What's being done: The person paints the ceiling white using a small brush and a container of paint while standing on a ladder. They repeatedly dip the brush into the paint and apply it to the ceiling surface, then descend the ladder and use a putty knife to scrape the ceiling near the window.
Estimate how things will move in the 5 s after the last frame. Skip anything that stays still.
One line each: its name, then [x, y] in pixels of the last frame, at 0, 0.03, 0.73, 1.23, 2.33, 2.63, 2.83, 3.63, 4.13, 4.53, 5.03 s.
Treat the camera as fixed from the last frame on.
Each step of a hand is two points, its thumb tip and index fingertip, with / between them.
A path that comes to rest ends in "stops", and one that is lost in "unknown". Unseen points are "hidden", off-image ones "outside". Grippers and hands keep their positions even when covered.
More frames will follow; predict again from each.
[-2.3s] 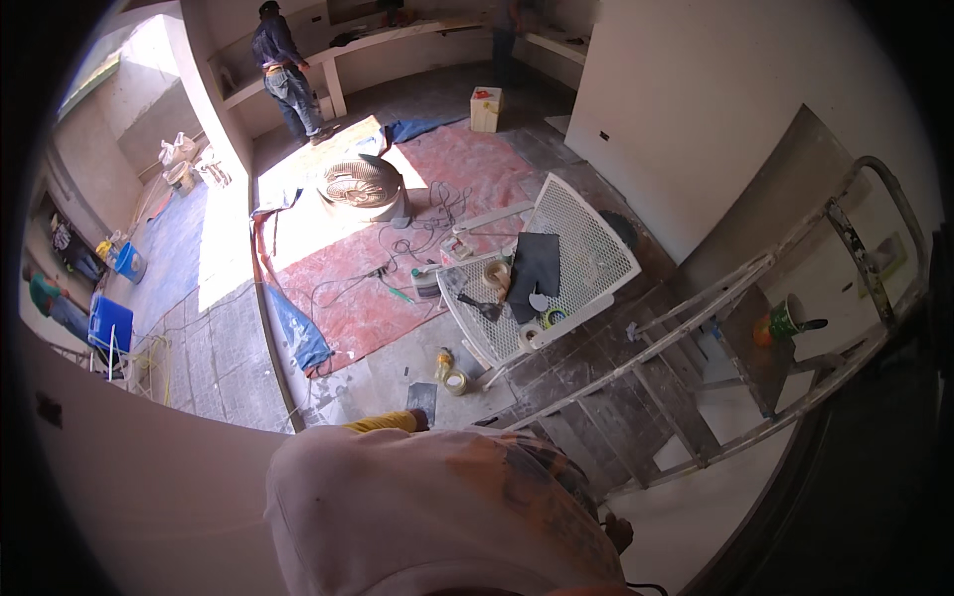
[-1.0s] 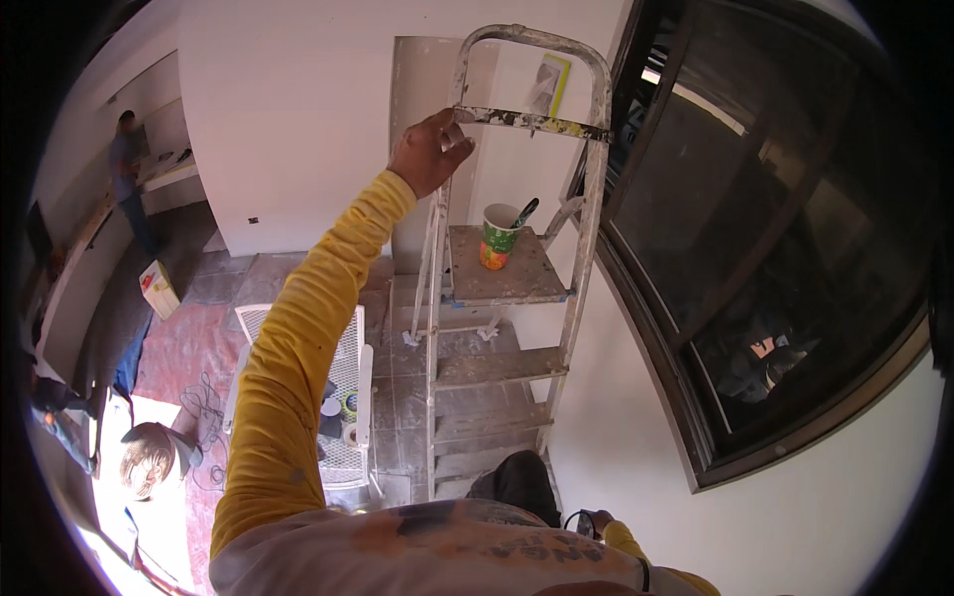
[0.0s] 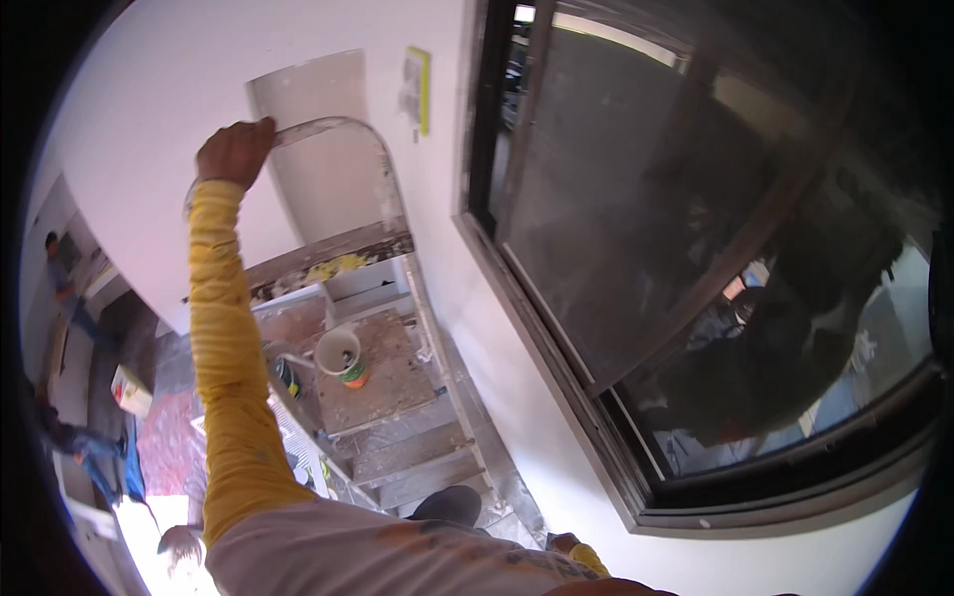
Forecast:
wide metal putty knife: hidden hidden [543, 535] [534, 495] [591, 241] [576, 259] [581, 276] [564, 273] [538, 29] outside hidden
left hand: [261, 137]/[261, 132] [260, 137]/[259, 134] [268, 131]/[259, 149] [285, 149]/[277, 166] [309, 145]/[293, 172] [312, 138]/[292, 173] [323, 137]/[299, 174] [319, 139]/[296, 177] [313, 169]/[286, 203] [310, 179]/[284, 210] [308, 167]/[285, 205]
right hand: [550, 542]/[554, 543] [550, 546]/[553, 547] [548, 560]/[549, 557] [530, 506]/[534, 502] [593, 267]/[595, 249] [588, 280]/[587, 279] [585, 307]/[595, 294] [594, 321]/[585, 284] [563, 54]/[562, 36] outside unknown

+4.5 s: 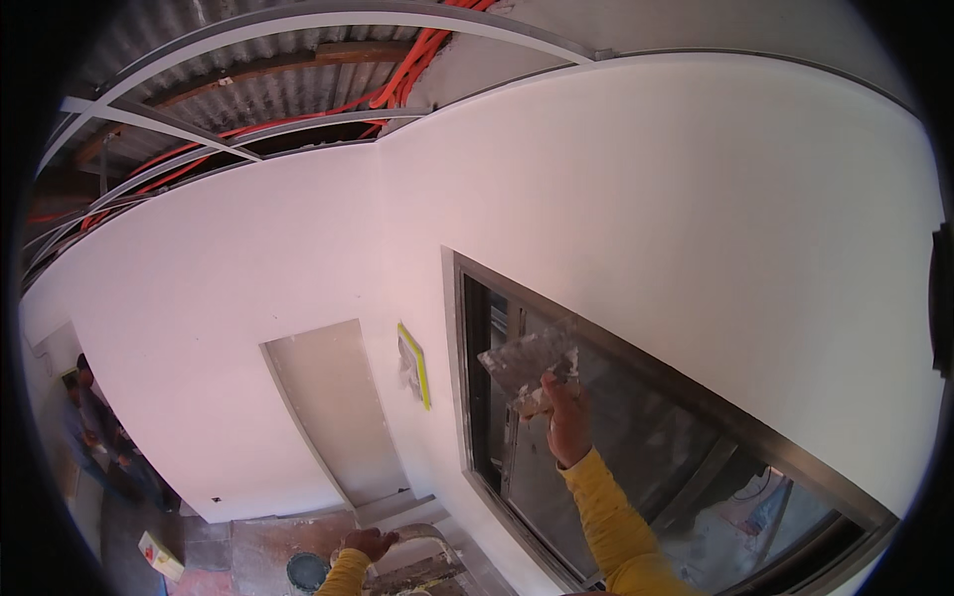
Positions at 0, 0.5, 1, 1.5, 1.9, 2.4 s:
wide metal putty knife: [531, 362] [571, 111] [592, 71] [614, 68] [640, 63] [686, 67]
right hand: [552, 376]/[542, 382] [558, 115]/[575, 100] [563, 71]/[602, 71] [588, 64]/[624, 67] [614, 55]/[649, 57] [668, 58]/[705, 52]

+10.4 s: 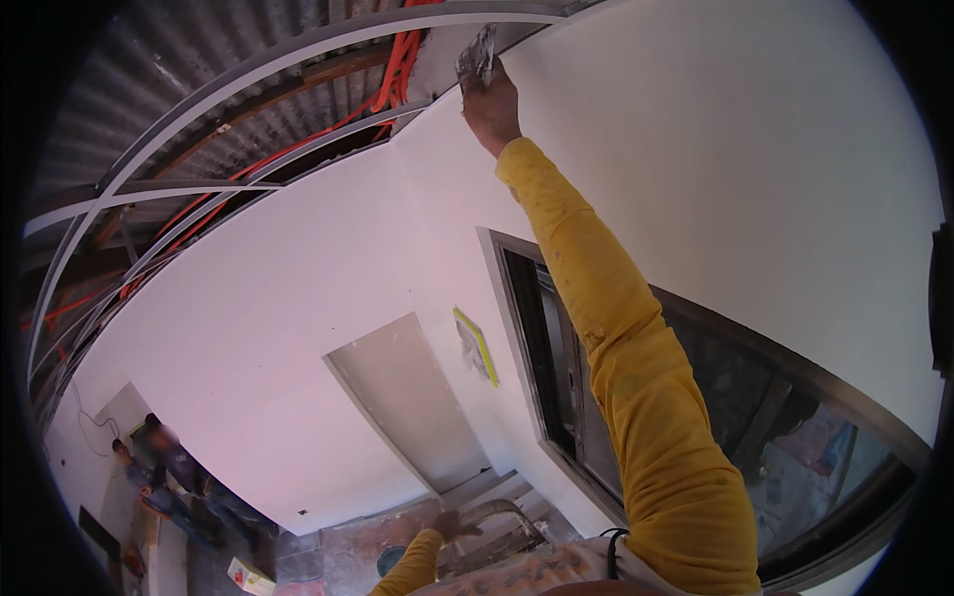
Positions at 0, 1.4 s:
wide metal putty knife: [477, 57] [498, 65]

